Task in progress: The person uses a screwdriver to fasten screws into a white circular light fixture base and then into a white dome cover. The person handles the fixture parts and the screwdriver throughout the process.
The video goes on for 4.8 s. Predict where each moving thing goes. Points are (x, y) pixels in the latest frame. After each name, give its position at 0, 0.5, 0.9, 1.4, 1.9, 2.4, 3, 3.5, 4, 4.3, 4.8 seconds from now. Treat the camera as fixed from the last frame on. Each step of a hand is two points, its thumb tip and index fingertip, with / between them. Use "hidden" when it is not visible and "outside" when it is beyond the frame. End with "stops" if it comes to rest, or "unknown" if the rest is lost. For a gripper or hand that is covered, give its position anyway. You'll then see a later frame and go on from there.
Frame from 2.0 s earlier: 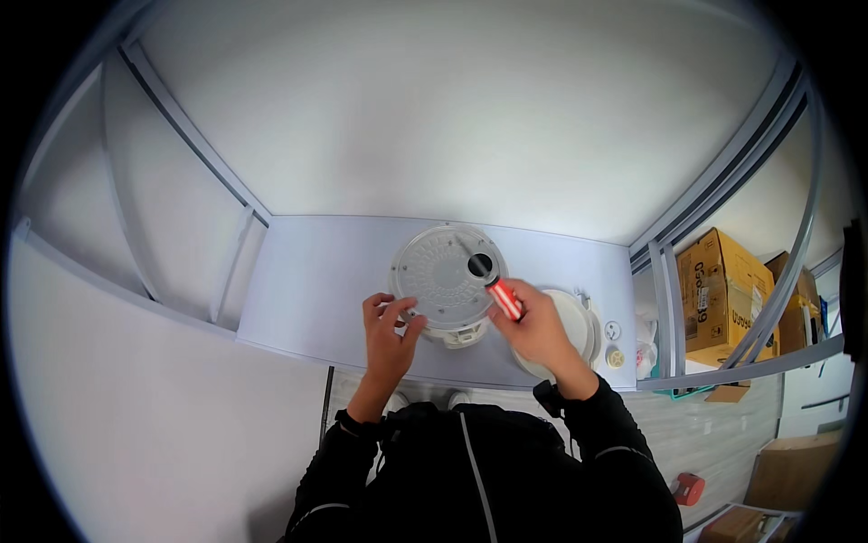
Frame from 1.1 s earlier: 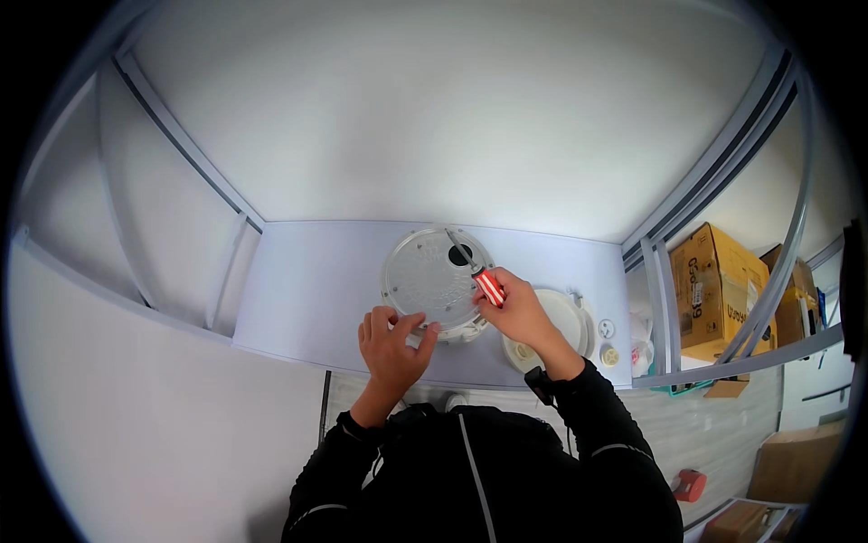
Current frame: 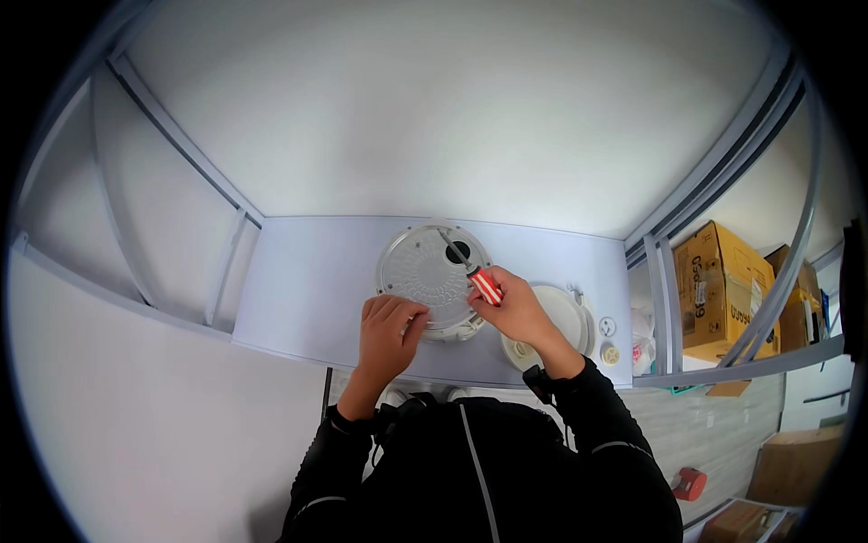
red and white screwdriver: (477, 276) (480, 277) (480, 277) (481, 277) (480, 277) (481, 276) (481, 277) (481, 276) (490, 279) (512, 285) (479, 344)
right hand: (474, 302)/(474, 289) (476, 302)/(475, 288) (476, 303)/(475, 287) (475, 301)/(475, 286) (475, 301)/(476, 287) (475, 302)/(475, 286) (475, 302)/(475, 286) (476, 302)/(476, 285) (485, 312)/(492, 277) (501, 335)/(515, 283) (476, 355)/(516, 318)

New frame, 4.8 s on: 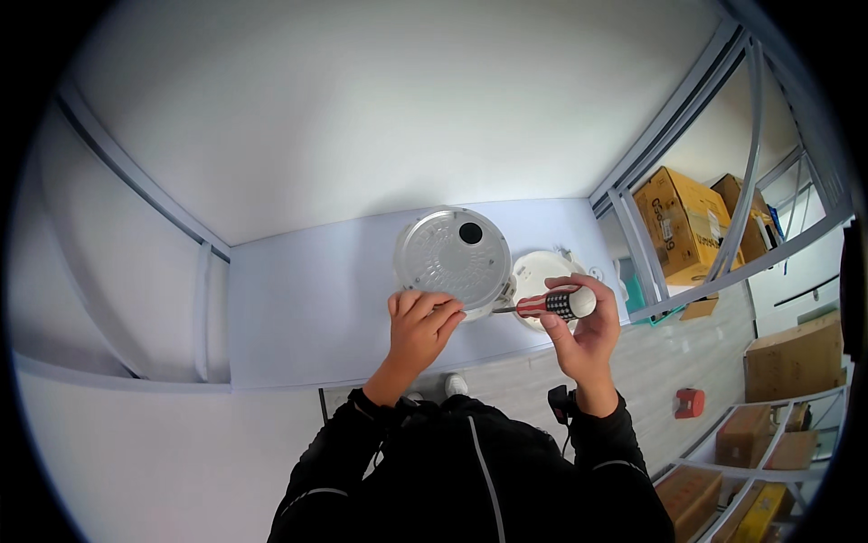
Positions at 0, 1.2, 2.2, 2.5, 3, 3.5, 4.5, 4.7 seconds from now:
red and white screwdriver: (540, 307) (492, 298) (479, 286) (484, 286) (482, 288) (476, 296) (475, 287) (482, 283)
right hand: (539, 317)/(568, 275) (487, 314)/(511, 268) (465, 291)/(484, 230) (476, 295)/(483, 243) (474, 309)/(487, 253) (467, 310)/(471, 257) (462, 307)/(470, 241) (470, 305)/(478, 241)

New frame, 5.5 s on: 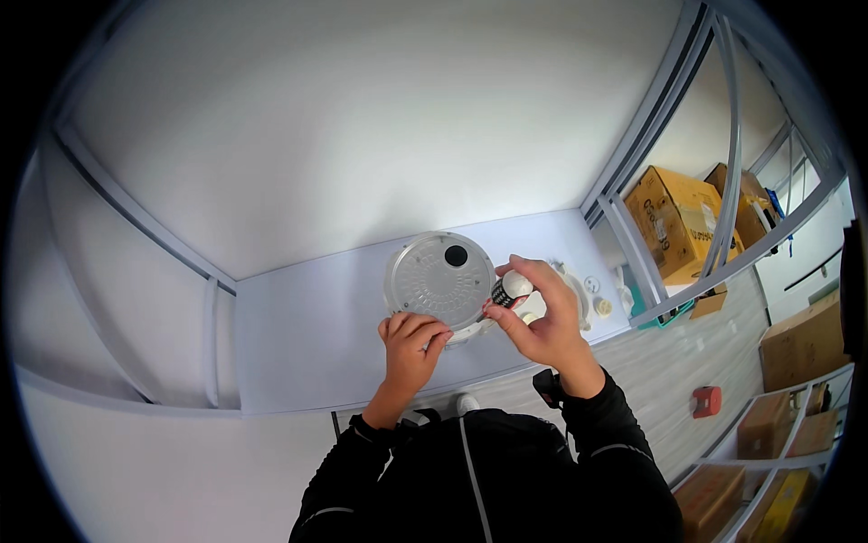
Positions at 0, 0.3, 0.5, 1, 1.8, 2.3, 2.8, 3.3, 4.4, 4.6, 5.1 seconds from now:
red and white screwdriver: (505, 295) (510, 292) (510, 310) (475, 334) (489, 281) (498, 279) (515, 288) (526, 306) (505, 299) stops
left hand: (448, 334)/(445, 331) (444, 335)/(445, 332) (441, 339)/(447, 327) (400, 317)/(391, 288) (439, 328)/(423, 312) (432, 320)/(424, 314) (429, 315)/(427, 316) (421, 313)/(419, 312) (425, 317)/(422, 312) stops
right hand: (490, 310)/(507, 259) (498, 307)/(512, 256) (500, 323)/(490, 284) (468, 340)/(460, 317) (482, 291)/(478, 276) (488, 284)/(483, 259) (496, 287)/(495, 262) (525, 297)/(529, 274) (520, 294)/(535, 269) (517, 293)/(532, 269) (515, 294)/(527, 269)

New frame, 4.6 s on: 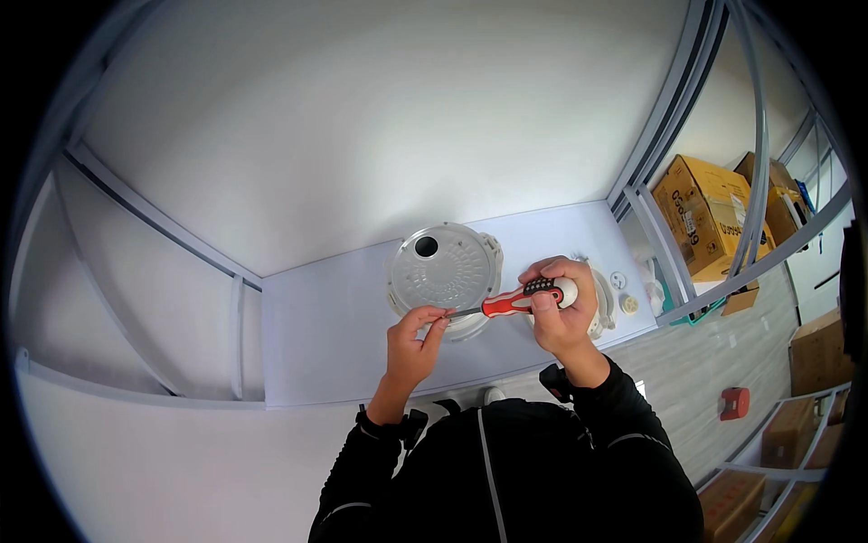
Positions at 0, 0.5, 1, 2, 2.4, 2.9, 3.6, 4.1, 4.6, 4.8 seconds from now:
red and white screwdriver: (513, 301) (508, 301) (498, 290) (474, 286) (466, 287) (451, 292) (447, 308) (443, 299) (437, 298) (447, 300)
left hand: (442, 319)/(441, 312) (442, 322)/(440, 314) (440, 326)/(438, 308) (451, 323)/(453, 303) (452, 326)/(452, 302) (454, 324)/(454, 299) (454, 324)/(454, 307) (456, 326)/(455, 303) stops
right hand: (526, 294)/(543, 269) (524, 295)/(538, 269) (507, 297)/(534, 235) (456, 306)/(465, 244) (446, 309)/(452, 249) (442, 313)/(447, 241) (441, 322)/(432, 283) (446, 314)/(437, 276) (435, 308)/(429, 268) (450, 307)/(441, 270)

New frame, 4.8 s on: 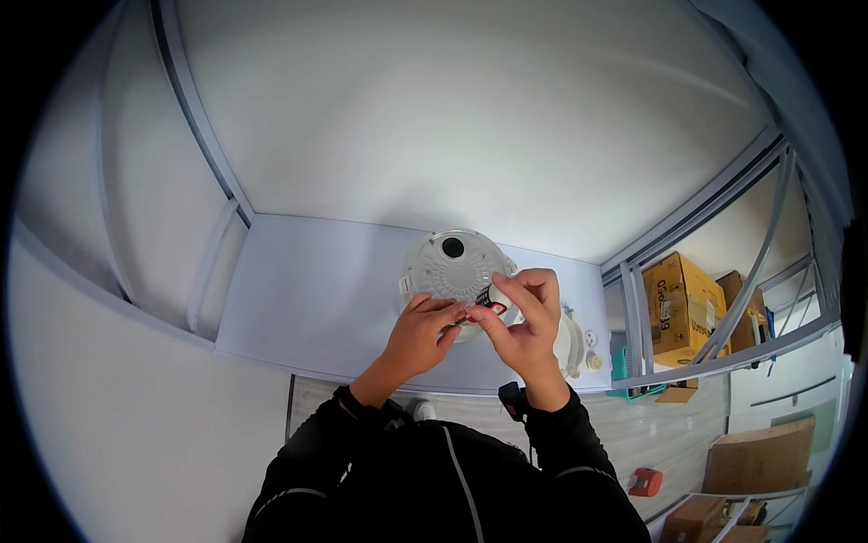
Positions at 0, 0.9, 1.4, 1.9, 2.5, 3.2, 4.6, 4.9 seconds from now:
red and white screwdriver: (486, 303) (479, 303) (488, 296) (485, 300) (482, 304) (531, 296) (516, 311) (523, 307)
left hand: (455, 330)/(465, 305) (453, 330)/(463, 306) (454, 330)/(462, 305) (452, 329)/(461, 306) (451, 329)/(462, 306) (452, 329)/(464, 312) (429, 323)/(426, 296) (442, 329)/(432, 309)
right hand: (482, 311)/(494, 274) (476, 307)/(491, 269) (481, 303)/(505, 255) (469, 321)/(490, 269) (466, 315)/(482, 269) (506, 299)/(544, 253) (507, 321)/(505, 301) (514, 315)/(514, 292)

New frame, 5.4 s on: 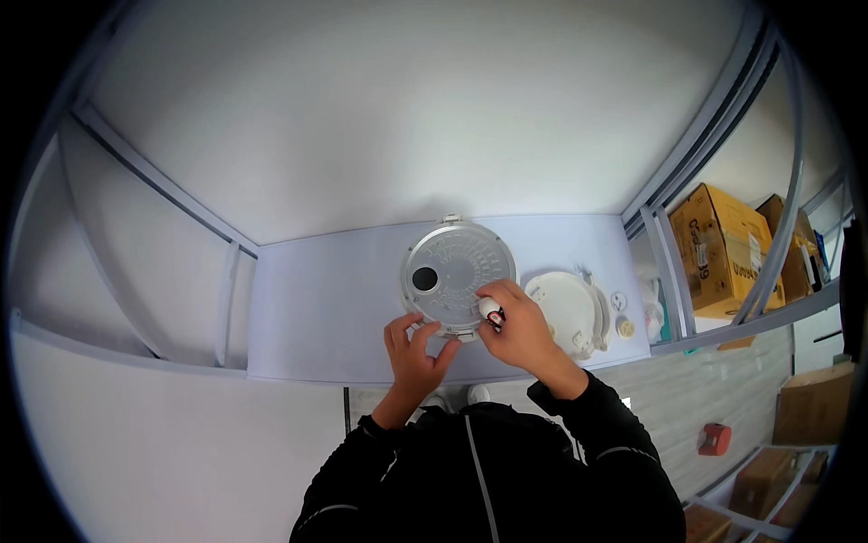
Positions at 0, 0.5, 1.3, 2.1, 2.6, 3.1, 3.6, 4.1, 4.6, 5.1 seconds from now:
red and white screwdriver: (491, 312) (493, 304) (543, 298) (548, 295) (546, 290) (520, 280) (494, 288) (484, 295) (479, 302) (481, 305)
left hand: (456, 341)/(436, 327) (447, 321)/(442, 313) (454, 310)/(452, 306) (462, 320)/(464, 311) (469, 320)/(470, 312) (461, 325)/(463, 304) (457, 329)/(460, 308) stops
right hand: (486, 323)/(480, 295) (485, 313)/(480, 289) (514, 300)/(521, 281) (572, 278)/(577, 253) (545, 289)/(572, 239) (513, 295)/(535, 224) (485, 298)/(508, 230) (470, 310)/(500, 248) (465, 312)/(503, 257) (465, 314)/(509, 262)

